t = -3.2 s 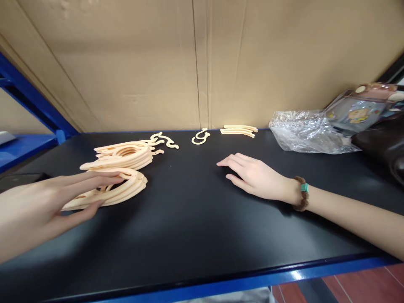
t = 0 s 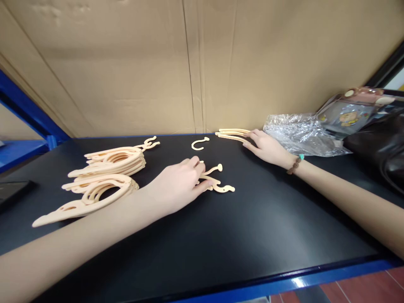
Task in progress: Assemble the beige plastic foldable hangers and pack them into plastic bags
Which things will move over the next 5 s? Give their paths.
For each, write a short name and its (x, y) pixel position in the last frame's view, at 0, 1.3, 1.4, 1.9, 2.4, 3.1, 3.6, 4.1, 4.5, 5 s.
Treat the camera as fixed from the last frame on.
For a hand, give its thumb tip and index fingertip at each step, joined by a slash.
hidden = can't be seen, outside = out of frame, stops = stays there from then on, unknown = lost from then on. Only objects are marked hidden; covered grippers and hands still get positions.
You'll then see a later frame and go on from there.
beige plastic hanger hook: (211, 170) (213, 185) (213, 185) (213, 185) (205, 192) (215, 160) (216, 155) (214, 162) (221, 151) (227, 155)
beige curved hanger arm: (232, 138) (216, 174) (213, 175) (210, 176) (206, 174) (210, 174) (211, 179) (202, 180) (204, 179) (197, 184)
beige curved hanger arm: (233, 135) (220, 180) (221, 180) (214, 180) (211, 179) (245, 197) stops
left hand: (212, 181)/(202, 177) (211, 188)/(198, 198) (212, 186)/(202, 197) (206, 174)/(202, 193) (199, 170)/(203, 175) (190, 177)/(198, 171) (191, 170)/(196, 174) (182, 170)/(186, 170) (205, 186)/(206, 182) (208, 187)/(205, 188)
right hand: (244, 144)/(242, 137) (224, 181)/(219, 177) (221, 188)/(215, 185) (218, 192)/(211, 189) (219, 182)/(216, 183) (229, 165)/(228, 171) (229, 163)/(227, 169) (225, 164)/(225, 170) (225, 164)/(226, 162) (224, 167)/(230, 159)

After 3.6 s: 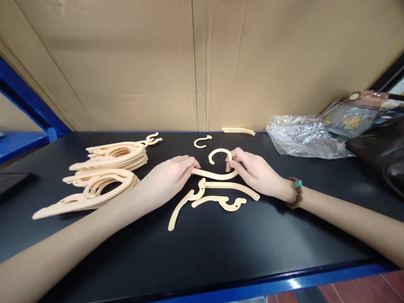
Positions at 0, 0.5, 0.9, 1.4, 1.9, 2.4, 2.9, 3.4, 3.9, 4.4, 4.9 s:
beige plastic hanger hook: (220, 153) (218, 160) (225, 149) (231, 153) (230, 159) (228, 167) (224, 168) (224, 168) (221, 167) (222, 167) (209, 155)
beige curved hanger arm: (215, 176) (206, 177) (208, 176) (201, 181) (191, 186) (194, 185) (193, 185) (192, 186) (190, 186) (191, 188) (175, 186)
left hand: (194, 167)/(199, 172) (185, 166)/(189, 167) (208, 184)/(209, 179) (211, 185)/(208, 186) (215, 187)/(201, 191) (221, 190)/(207, 195) (221, 193)/(209, 196) (220, 195)/(211, 196) (217, 196)/(209, 196) (216, 196)/(210, 193) (207, 177)/(204, 182)
right hand: (233, 161)/(231, 167) (229, 163)/(228, 168) (229, 162)/(230, 161) (228, 165)/(234, 157) (229, 176)/(230, 161) (227, 180)/(228, 166) (226, 184)/(223, 168) (223, 184)/(220, 168) (222, 184)/(217, 166) (219, 186)/(217, 168) (221, 177)/(217, 164)

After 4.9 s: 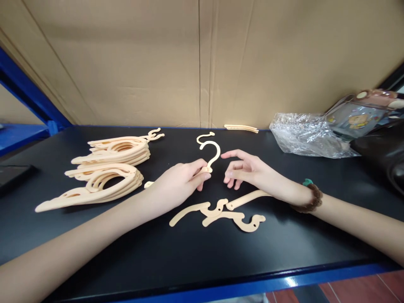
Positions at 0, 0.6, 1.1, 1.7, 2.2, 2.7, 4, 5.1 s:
beige plastic hanger hook: (213, 151) (195, 152) (205, 149) (204, 149) (205, 148) (196, 144) (203, 150) (204, 149)
beige curved hanger arm: (179, 182) (170, 192) (178, 193) (179, 193) (179, 194) (176, 192) (178, 190) (180, 190)
beige curved hanger arm: (252, 195) (246, 176) (239, 168) (242, 163) (226, 164) (212, 170) (225, 168) (225, 174)
left hand: (211, 173)/(208, 178) (205, 169)/(207, 169) (215, 171)/(219, 172) (212, 168)/(218, 171) (214, 168)/(218, 173) (202, 165)/(211, 160) (206, 162)/(217, 166) (211, 171)/(216, 168)
right hand: (225, 173)/(222, 160) (234, 183)/(235, 185) (228, 168)/(226, 172) (234, 180)/(225, 186) (238, 200)/(225, 208) (238, 185)/(216, 181) (229, 167)/(223, 169) (228, 172)/(219, 174)

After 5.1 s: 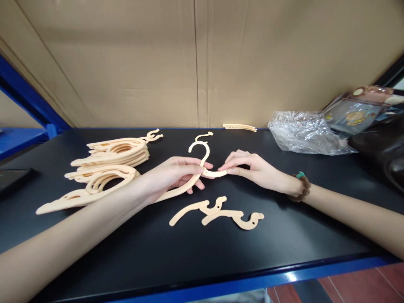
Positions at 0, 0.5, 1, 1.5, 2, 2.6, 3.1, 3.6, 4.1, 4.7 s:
beige plastic hanger hook: (203, 149) (199, 145) (202, 147) (205, 149) (207, 149) (206, 148) (207, 151) (210, 152) stops
beige curved hanger arm: (179, 190) (180, 188) (179, 189) (180, 190) (181, 191) (180, 191) (181, 192) (185, 191) stops
left hand: (209, 170)/(214, 167) (209, 165)/(213, 169) (208, 163)/(217, 172) (210, 166)/(219, 166) (212, 168)/(220, 166) (210, 166)/(219, 164) (212, 171)/(220, 171) (214, 171)/(220, 178) (217, 174)/(218, 181) (217, 175)/(219, 179)
right hand: (227, 171)/(218, 173) (226, 170)/(217, 171) (225, 170)/(226, 168) (225, 173)/(229, 173) (225, 175)/(229, 174) (225, 175)/(228, 174) (224, 176)/(228, 176) stops

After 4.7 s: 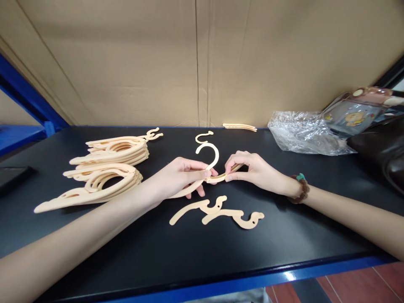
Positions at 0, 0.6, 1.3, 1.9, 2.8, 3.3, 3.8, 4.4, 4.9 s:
beige plastic hanger hook: (211, 150) (207, 151) (205, 153) (196, 144) (226, 152) (233, 150) (237, 151) stops
beige curved hanger arm: (187, 190) (184, 191) (183, 191) (182, 187) (215, 174) (218, 171) (223, 172) stops
beige curved hanger arm: (225, 175) (224, 177) (223, 179) (225, 169) (265, 166) (275, 170) stops
beige notched hanger end piece: (199, 205) (199, 205) (199, 205) (199, 205) (199, 205) (199, 205) (208, 205) (209, 206) (201, 204)
left hand: (218, 174)/(219, 179) (213, 173)/(215, 177) (210, 170)/(213, 175) (208, 163)/(211, 166) (206, 175)/(214, 173) (206, 166)/(211, 168) (217, 190)/(203, 199) (199, 200)/(195, 216) (183, 193)/(177, 203)
right hand: (224, 178)/(228, 177) (223, 179)/(227, 179) (223, 179)/(228, 180) (223, 171)/(229, 172) (230, 161)/(232, 163) (230, 172)/(229, 175) (245, 143)/(236, 155) (258, 134)/(245, 145) (250, 141)/(241, 155)

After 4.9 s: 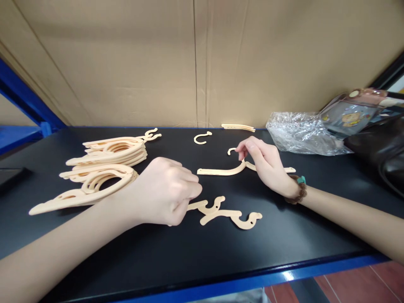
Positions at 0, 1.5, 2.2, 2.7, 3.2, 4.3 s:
beige curved hanger arm: (221, 173) (220, 172) (222, 165) (223, 165) stops
beige curved hanger arm: (270, 170) (276, 170) (277, 170) (280, 172) (278, 170) (277, 170)
beige notched hanger end piece: (199, 205) (191, 168) (189, 167) (189, 168) (188, 169) (192, 169)
left hand: (180, 194)/(174, 204) (193, 173)/(190, 180) (193, 169)/(190, 170) (195, 165)/(191, 172) (196, 168)/(183, 176) (196, 167)/(185, 176)
right hand: (248, 142)/(239, 156) (223, 176)/(218, 171) (227, 169)/(226, 168) (226, 170)/(226, 168) (227, 169)/(228, 171) (225, 172)/(231, 174)

